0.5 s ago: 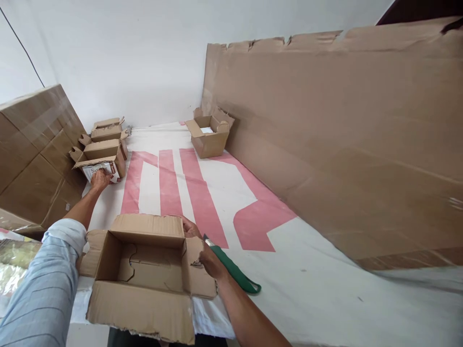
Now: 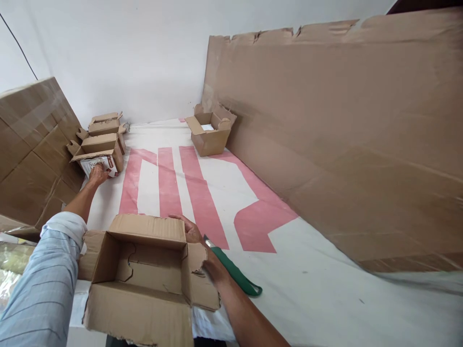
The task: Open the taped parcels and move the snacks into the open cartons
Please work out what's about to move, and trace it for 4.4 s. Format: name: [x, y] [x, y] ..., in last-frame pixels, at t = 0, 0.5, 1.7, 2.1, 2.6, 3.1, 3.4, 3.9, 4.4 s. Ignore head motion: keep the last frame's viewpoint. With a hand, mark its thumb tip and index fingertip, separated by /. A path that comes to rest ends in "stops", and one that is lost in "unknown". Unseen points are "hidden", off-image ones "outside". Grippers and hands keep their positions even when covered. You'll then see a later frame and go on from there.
empty brown cardboard carton: [143, 273] [141, 270] [101, 183] [97, 177] [97, 187] stops
taped brown cardboard parcel: [18, 265] [18, 265] [18, 265] [18, 265] [18, 265] [18, 265] [42, 274] [114, 281] [112, 279]
right hand: [168, 230]/[166, 217] [168, 229]/[165, 220] [169, 226]/[168, 216] [169, 225]/[168, 215] [168, 229]/[169, 219] [169, 234]/[170, 223] [171, 233]/[172, 223] [168, 235]/[172, 226] [165, 238]/[168, 228]

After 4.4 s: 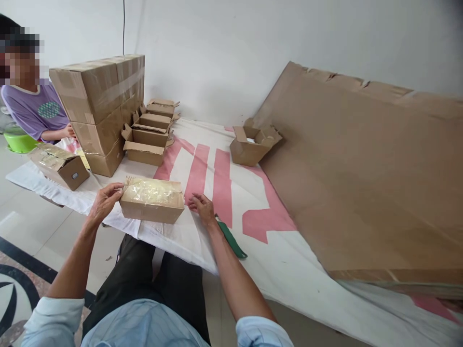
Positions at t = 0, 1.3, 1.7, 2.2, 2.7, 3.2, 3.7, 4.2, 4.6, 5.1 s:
taped brown cardboard parcel: [152, 200] [162, 204] [163, 204] [163, 206] [163, 205] [163, 209] [159, 211] [157, 211] [157, 209] [165, 206]
green utility knife: [231, 240] [226, 219] [203, 217] [202, 218] [203, 216] [186, 213] [153, 210] [145, 207] [140, 202] [169, 198]
left hand: [125, 191]/[124, 189] [134, 201]/[135, 194] [134, 202]/[136, 199] [136, 200]/[135, 202] [135, 208]/[138, 200] [135, 214]/[139, 204] [135, 215]/[140, 203] [135, 215]/[140, 203] [133, 212]/[140, 199] [135, 208]/[141, 197]
right hand: [190, 196]/[191, 194] [223, 217]/[221, 217] [204, 210]/[199, 206] [198, 218]/[198, 208] [200, 217]/[198, 208] [189, 219]/[184, 211] [166, 213]/[155, 208] [162, 208]/[156, 207] [157, 203]/[157, 204] [182, 198]/[177, 198]

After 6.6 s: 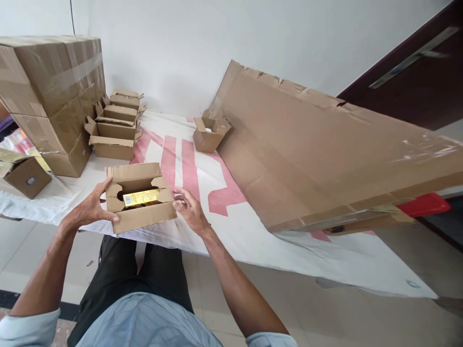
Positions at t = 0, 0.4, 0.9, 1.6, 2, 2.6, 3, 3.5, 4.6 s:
taped brown cardboard parcel: [141, 198] [140, 201] [141, 203] [141, 206] [144, 202] [145, 202] [145, 203] [145, 205] [145, 211]
left hand: [120, 217]/[116, 178] [117, 214]/[117, 180] [118, 215]/[117, 182] [119, 193]/[119, 183] [112, 189]/[113, 178] [117, 201]/[119, 186] [128, 211]/[122, 177] [129, 223]/[121, 179] [122, 186]/[113, 160]
right hand: [171, 200]/[171, 189] [161, 212]/[163, 194] [163, 200]/[159, 187] [162, 199]/[159, 182] [180, 189]/[173, 177] [175, 191]/[172, 182] [174, 190]/[167, 187] [157, 207]/[154, 202] [149, 180]/[147, 166]

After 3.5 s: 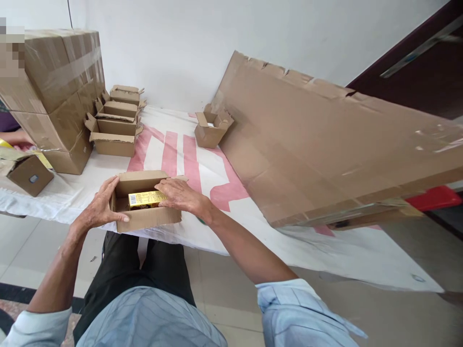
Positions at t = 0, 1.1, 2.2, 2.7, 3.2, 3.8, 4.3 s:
yellow snack box: [146, 199] [143, 185] [132, 146] [130, 150] [130, 152] [133, 145] [134, 135]
left hand: [130, 219]/[122, 176] [122, 182]/[114, 156] [127, 162]/[120, 155] [129, 165]/[122, 160] [129, 166]/[125, 162] [129, 160]/[123, 154] [130, 152]/[124, 146]
right hand: [158, 204]/[156, 198] [149, 176]/[148, 162] [138, 152]/[135, 141] [133, 152]/[133, 148] [131, 156]/[131, 151] [139, 151]/[136, 146] [143, 142]/[138, 129]

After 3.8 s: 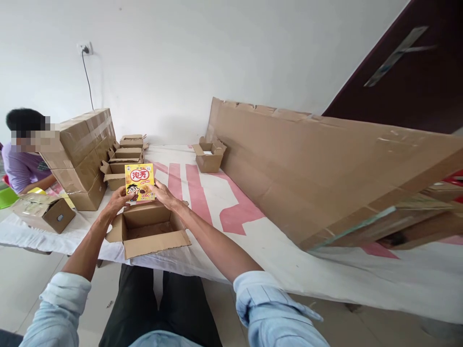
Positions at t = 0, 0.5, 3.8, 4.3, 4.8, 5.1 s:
taped brown cardboard parcel: [150, 229] [150, 229] [159, 231] [158, 225] [159, 189] [134, 181]
yellow snack box: [140, 181] [139, 174] [127, 182] [127, 182] hidden hidden
left hand: [138, 193]/[133, 189] [137, 188]/[133, 182] [141, 255]/[131, 208] [140, 245]/[140, 226] [140, 207]/[144, 210] [117, 194]/[119, 195]
right hand: [147, 185]/[144, 181] [147, 178]/[144, 169] unknown

